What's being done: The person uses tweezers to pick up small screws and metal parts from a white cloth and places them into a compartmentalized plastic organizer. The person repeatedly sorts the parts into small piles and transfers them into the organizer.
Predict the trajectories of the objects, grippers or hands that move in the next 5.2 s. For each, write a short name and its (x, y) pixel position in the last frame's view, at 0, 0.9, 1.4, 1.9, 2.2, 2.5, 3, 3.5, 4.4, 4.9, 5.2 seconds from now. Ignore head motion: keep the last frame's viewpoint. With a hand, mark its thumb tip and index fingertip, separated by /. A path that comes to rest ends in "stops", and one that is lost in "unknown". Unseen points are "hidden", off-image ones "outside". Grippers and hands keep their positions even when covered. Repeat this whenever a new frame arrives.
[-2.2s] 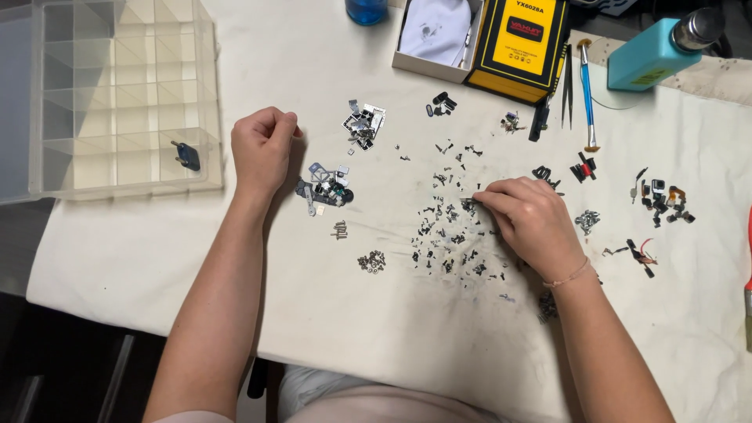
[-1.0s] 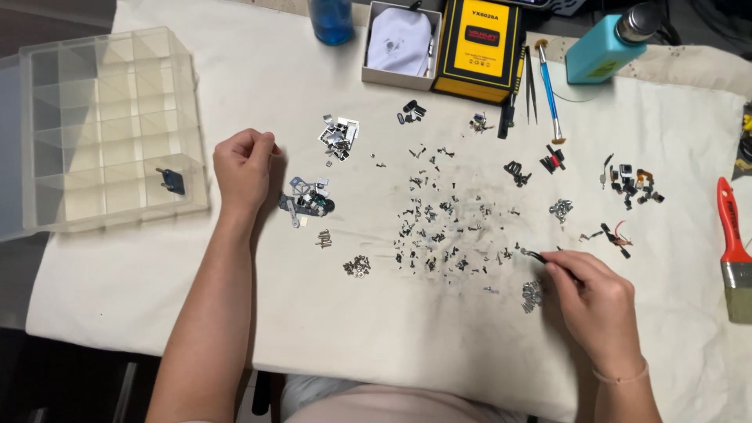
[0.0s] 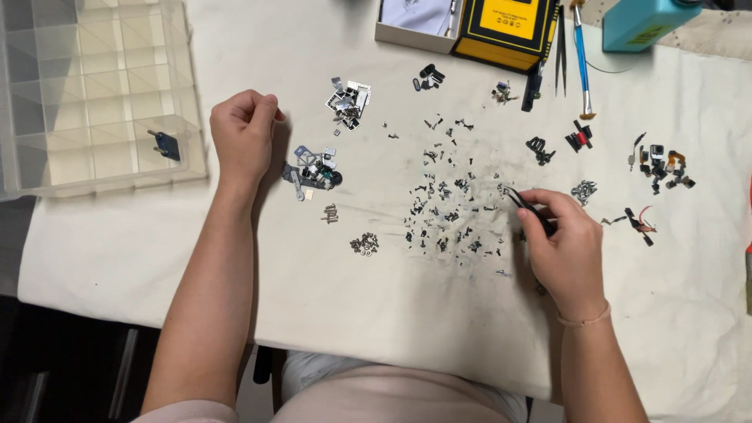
black curved-tip tweezers: (526, 206) (459, 149) (452, 146) (581, 259) (584, 282) (577, 284) (496, 149) (450, 127) (452, 125) (612, 222) (600, 292)
left hand: (268, 101)/(282, 119) (267, 100)/(282, 120) (266, 96)/(274, 121) (266, 95)/(275, 118) (264, 94)/(269, 120) (265, 96)/(272, 119) (267, 97)/(274, 121) (269, 97)/(277, 123) (270, 96)/(278, 122) (265, 96)/(273, 115) (257, 94)/(254, 120)
right hand: (524, 210)/(523, 194) (465, 158)/(458, 147) (461, 147)/(456, 150) (578, 263)/(578, 262) (589, 288)/(584, 288) (582, 289)/(578, 290) (493, 154)/(488, 148) (458, 129)/(452, 131) (464, 128)/(458, 132) (603, 218)/(605, 214) (594, 292)/(592, 289)

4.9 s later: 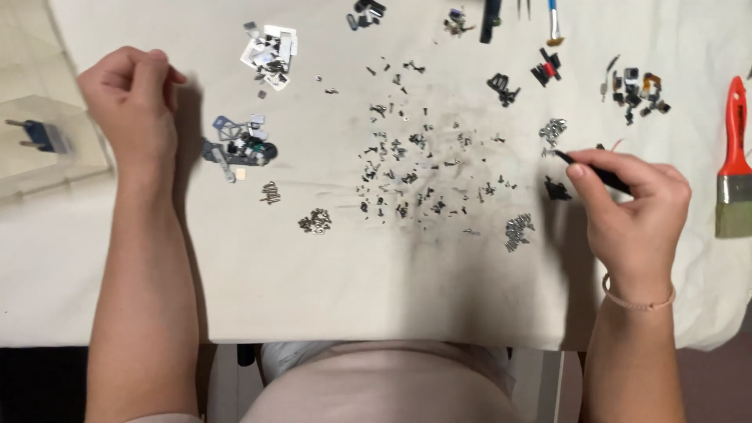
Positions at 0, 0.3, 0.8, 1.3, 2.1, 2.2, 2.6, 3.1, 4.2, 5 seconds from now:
black curved-tip tweezers: (585, 168) (574, 242) (554, 246) (495, 173) (435, 112) (428, 111) (353, 84) (394, 96) (519, 219) (507, 213)
tiny silver screw: (318, 79) (318, 79) (318, 79) (318, 79) (318, 79) (318, 79) (318, 79) (356, 89) hidden hidden
left hand: (164, 59)/(180, 83) (153, 57)/(157, 92) (156, 57)/(170, 88) (164, 63)/(179, 92) (162, 62)/(186, 85) (161, 61)/(187, 86) (160, 59)/(187, 84) (163, 58)/(188, 83) (167, 62)/(184, 92) (167, 60)/(183, 91)
right hand: (575, 164)/(577, 159) (568, 242)/(566, 239) (551, 249)/(545, 246) (494, 182)/(488, 161) (440, 123)/(425, 127) (424, 122)/(416, 118) (357, 91)/(350, 77) (392, 99)/(383, 87) (515, 229)/(518, 214) (511, 220)/(507, 210)

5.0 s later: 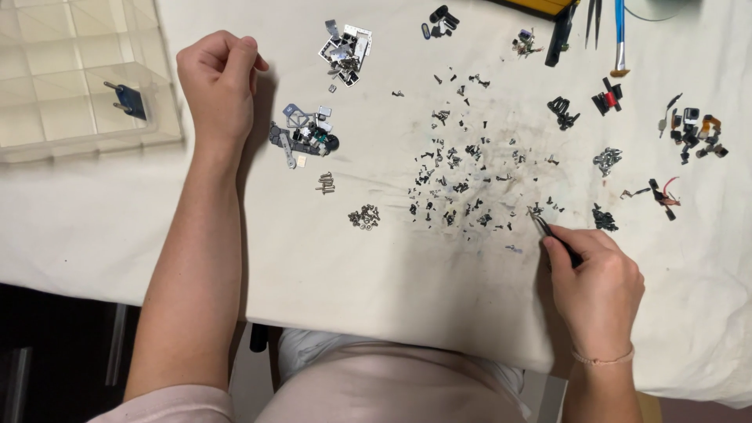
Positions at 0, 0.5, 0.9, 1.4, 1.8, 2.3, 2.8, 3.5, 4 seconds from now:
black curved-tip tweezers: (550, 234) (372, 198) (340, 184) (443, 140) (521, 93) (516, 145) (541, 239) (555, 252) (601, 270)
long thin metal screw: (531, 213) (354, 199) (329, 186) stops
small bluish-silver screw: (513, 248) (513, 248) (513, 248) (513, 248) (513, 248) (513, 248) (513, 248) (534, 246) hidden
left hand: (250, 45)/(259, 76) (248, 37)/(258, 70) (240, 33)/(253, 67) (246, 39)/(255, 73) (248, 40)/(256, 75) (249, 39)/(260, 72) (247, 40)/(259, 71) stops
right hand: (553, 241)/(550, 231) (381, 196)/(374, 199) (374, 176)/(338, 185) (442, 143)/(438, 136) (521, 98)/(515, 96) (515, 149)/(509, 134) (549, 248)/(546, 235) (562, 262)/(557, 250) (598, 277)/(599, 261)

